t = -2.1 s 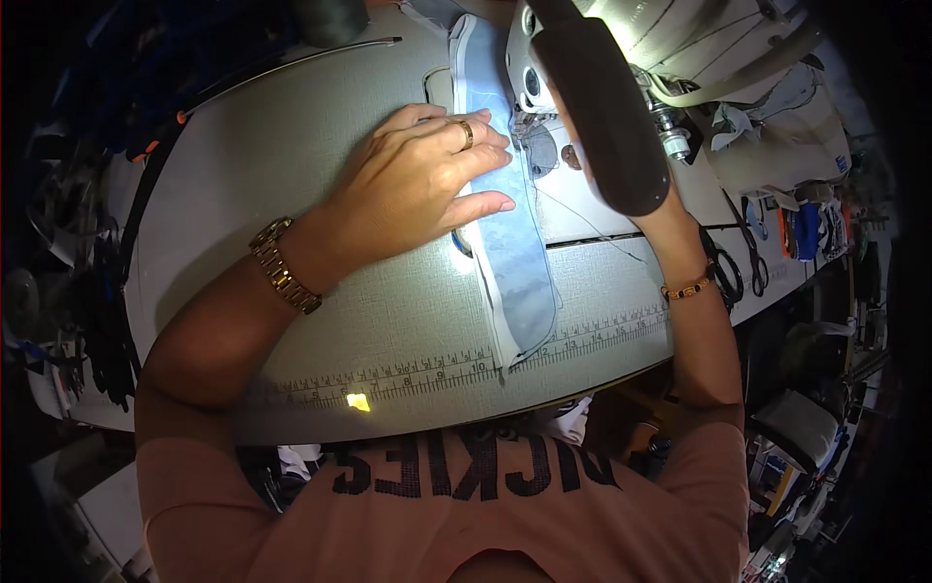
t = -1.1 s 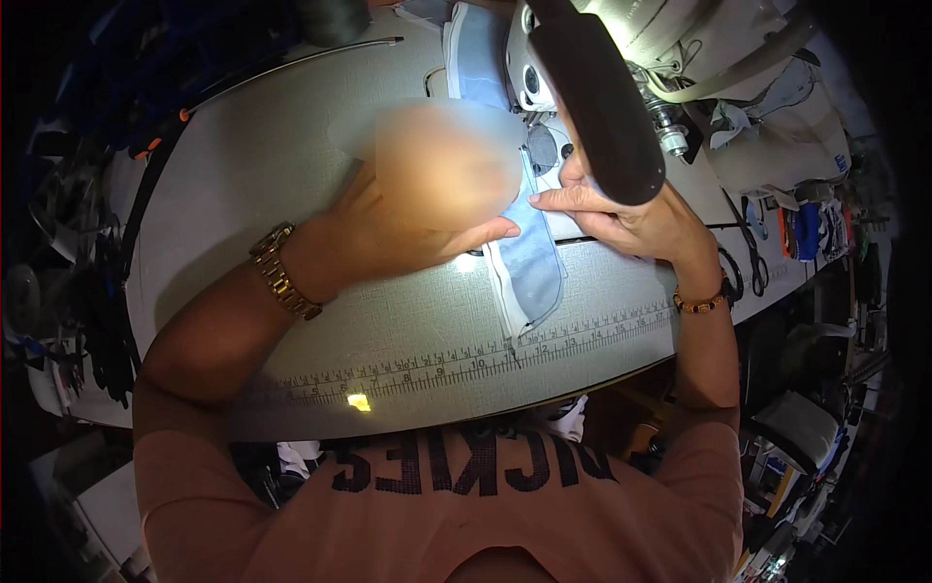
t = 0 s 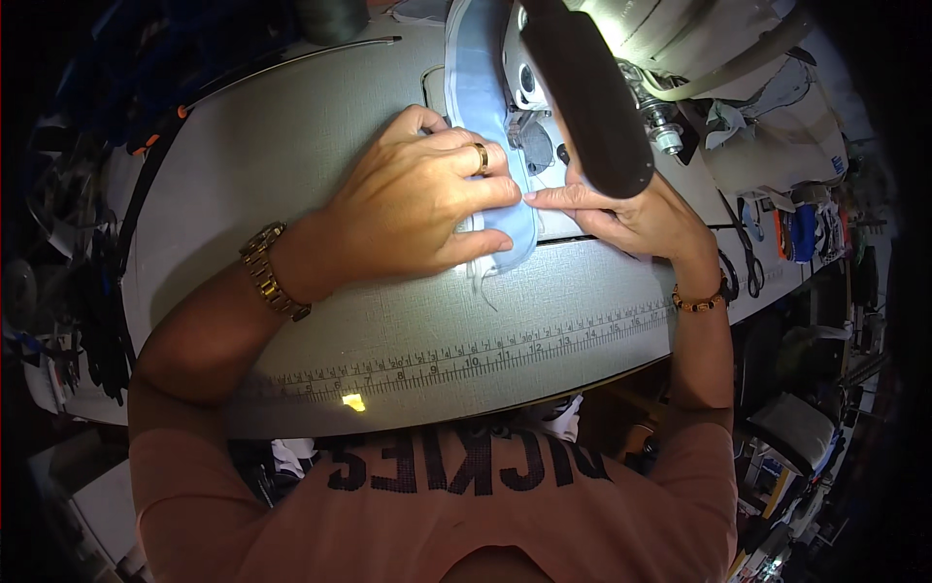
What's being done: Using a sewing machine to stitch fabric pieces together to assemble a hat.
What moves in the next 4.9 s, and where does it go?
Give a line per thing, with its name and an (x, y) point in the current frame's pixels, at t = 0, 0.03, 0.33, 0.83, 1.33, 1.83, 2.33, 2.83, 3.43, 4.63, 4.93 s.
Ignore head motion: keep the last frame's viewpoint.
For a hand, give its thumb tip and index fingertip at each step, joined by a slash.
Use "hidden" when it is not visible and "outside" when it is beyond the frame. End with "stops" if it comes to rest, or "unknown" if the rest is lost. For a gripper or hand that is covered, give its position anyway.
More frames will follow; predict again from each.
blue fabric band with white edging: (491, 124) (491, 121) (483, 104) (484, 105) (483, 100) (481, 95) (479, 93) (476, 91) (472, 85) (452, 80) (448, 79)
left hand: (504, 243)/(503, 205) (502, 237)/(502, 199) (499, 221)/(499, 201) (486, 210)/(490, 195) (485, 206)/(495, 200) (486, 203)/(495, 194) (490, 196)/(495, 185) (480, 190)/(489, 180) (479, 183)/(488, 172) (462, 157)/(497, 163) (448, 143)/(483, 156)
right hand: (571, 214)/(531, 206) (570, 212)/(530, 203) (571, 207)/(529, 197) (566, 207)/(524, 199) (564, 204)/(532, 190) (562, 196)/(534, 184) (564, 193)/(537, 176) (555, 191)/(526, 176) (559, 187)/(520, 165) (554, 180)/(529, 162) (539, 184)/(517, 158)

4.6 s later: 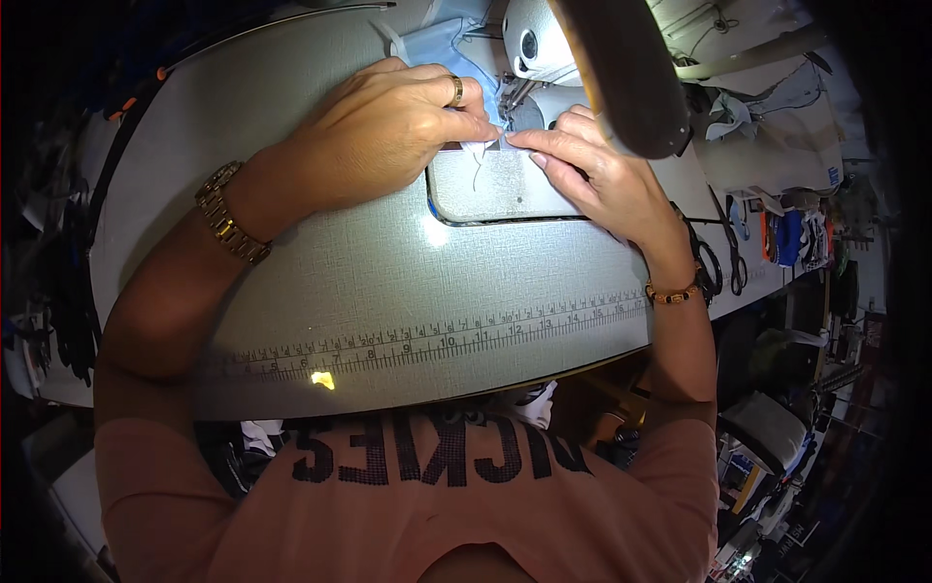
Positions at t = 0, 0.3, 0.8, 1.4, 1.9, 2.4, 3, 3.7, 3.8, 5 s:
blue fabric band with white edging: (443, 47) (439, 45) (425, 48) (435, 27) outside outside outside (395, 3) (382, 44) (438, 155)
large black tailor's scissors: (699, 254) (699, 254) (699, 254) (699, 254) (699, 254) (699, 254) (699, 254) (699, 254) (679, 223) (621, 224)
left hand: (446, 126)/(482, 135) (433, 111)/(468, 127) (454, 140)/(486, 140) (463, 128)/(475, 118) (414, 47)/(433, 36) (479, 75)/(459, 46) (474, 68)/(465, 53) (351, 22)/(331, 20) (360, 67)/(337, 59) (427, 113)/(429, 101)
right hand: (542, 157)/(517, 137) (525, 160)/(504, 132) (538, 157)/(518, 134) (549, 144)/(534, 130) (601, 181)/(587, 162) (851, 155)/(850, 143) (811, 181)/(806, 169) (778, 239)/(777, 226) (704, 280)/(706, 257) (628, 272)/(628, 238)

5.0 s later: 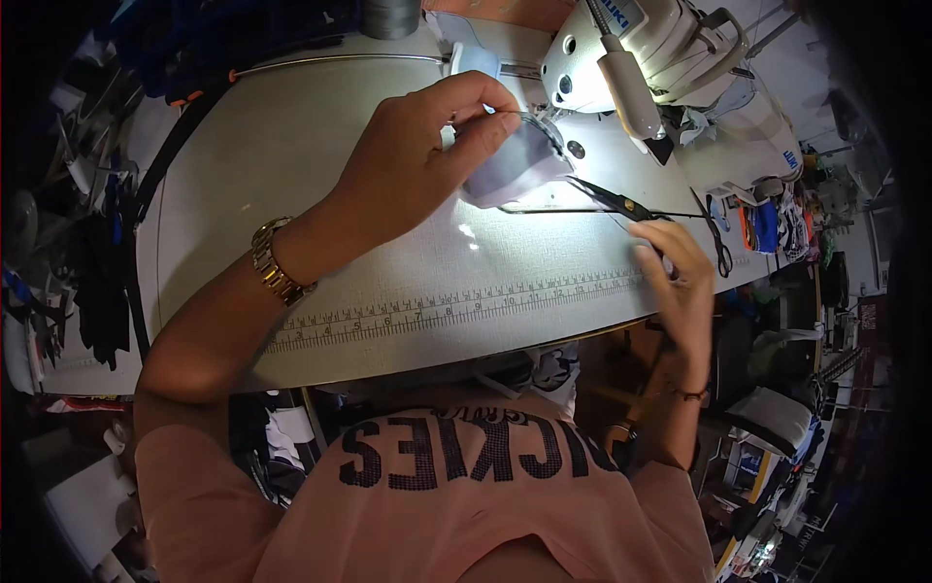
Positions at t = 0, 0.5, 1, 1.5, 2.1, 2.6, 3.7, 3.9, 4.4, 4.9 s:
blue fabric band with white edging: (507, 157) (510, 174) (505, 174) (496, 217) (497, 218) (500, 226) (526, 208) (520, 225) (512, 229) (518, 225)
left hand: (503, 127)/(500, 120) (520, 168)/(518, 132) (516, 159)/(515, 147) (536, 171)/(528, 167) (521, 164)/(510, 173) (537, 173)/(524, 187) (540, 209)/(528, 175) (535, 201)/(522, 186) (527, 206)/(514, 189) (543, 202)/(527, 182)
right hand: (636, 254)/(633, 228) (556, 192)/(547, 176) (558, 211)/(552, 194) (535, 195)/(546, 169) (581, 194)/(552, 163) (586, 193)/(568, 165) (593, 212)/(590, 180) (592, 209)/(581, 178) (593, 199)/(576, 177) (597, 206)/(583, 178)

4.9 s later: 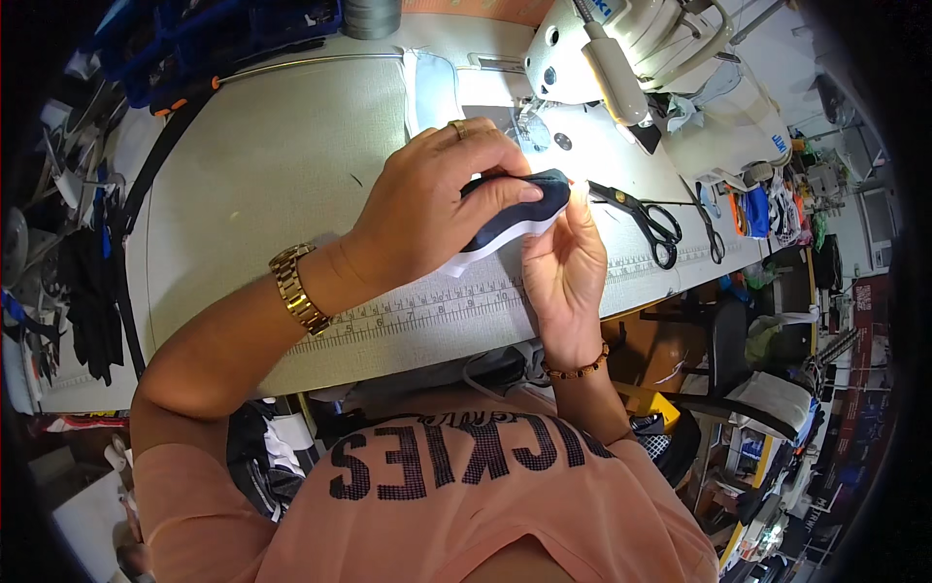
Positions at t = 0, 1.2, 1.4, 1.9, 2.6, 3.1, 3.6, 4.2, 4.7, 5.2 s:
blue fabric band with white edging: (507, 219) (523, 214) (508, 220) (511, 183) (540, 214) (549, 215) (534, 211) (516, 209) (497, 209) (488, 228)
left hand: (530, 194)/(513, 175) (510, 196)/(500, 185) (507, 197)/(497, 184) (450, 148)/(452, 139) (452, 167)/(468, 152) (475, 172)/(484, 155) (496, 153)/(480, 157) (471, 102)/(465, 121) (508, 145)/(498, 151) (510, 141)/(494, 148)
right hand: (585, 196)/(570, 169) (588, 190)/(597, 191) (600, 194)/(610, 193) (700, 230)/(700, 225) (578, 188)/(584, 171) (533, 194)/(555, 165) (529, 214)/(540, 177) (498, 211)/(521, 152) (511, 184)/(515, 165) (496, 191)/(502, 171)

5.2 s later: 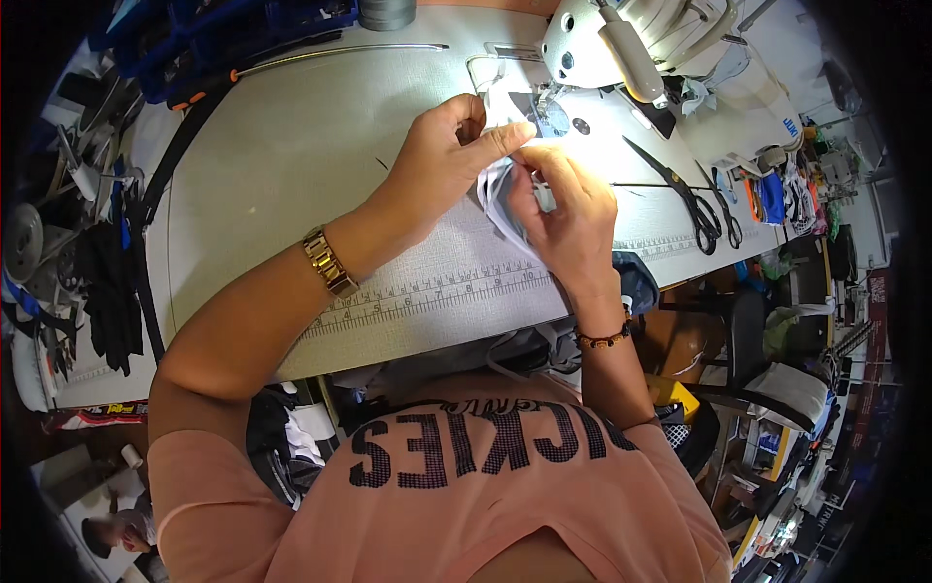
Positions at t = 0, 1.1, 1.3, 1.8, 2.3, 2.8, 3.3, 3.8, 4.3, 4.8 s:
blue fabric band with white edging: (510, 211) (519, 213) (519, 214) (527, 210) (508, 216) (513, 217) (496, 197) (498, 263) (501, 277) (486, 274)
left hand: (528, 125)/(512, 133) (490, 147)/(502, 131) (501, 150)/(503, 140) (518, 111)/(549, 135) (540, 123)/(535, 155) (565, 138)/(547, 169) (512, 126)/(517, 132) (550, 186)/(543, 154) (553, 182)/(540, 165) (554, 180)/(539, 167)
right hand: (516, 175)/(521, 155) (531, 167)/(553, 150) (531, 161)/(542, 140) (556, 166)/(540, 170) (563, 169)/(539, 163) (601, 178)/(555, 147) (672, 192)/(663, 158) (591, 185)/(597, 172) (618, 169)/(619, 146) (566, 186)/(574, 165)

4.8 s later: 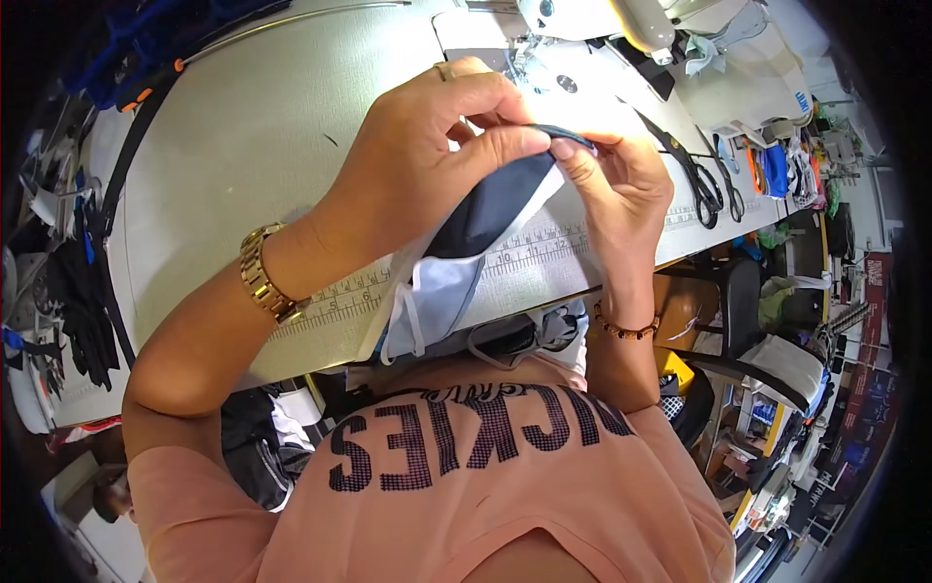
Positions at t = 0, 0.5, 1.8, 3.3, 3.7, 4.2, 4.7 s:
blue fabric band with white edging: (459, 255) (446, 215) (453, 136) (409, 144) (356, 126) (338, 138) (328, 133)
left hand: (533, 148)/(515, 132) (499, 180)/(498, 149) (312, 61)/(300, 58) (486, 128)/(486, 108) (501, 90)/(508, 122) (505, 98)/(485, 110) (504, 106)/(495, 99)
right hand: (549, 151)/(559, 128) (640, 121)/(647, 118) (666, 208)/(668, 196) (542, 161)/(514, 158) (544, 153)/(541, 119) (583, 154)/(550, 119) (611, 159)/(574, 114)

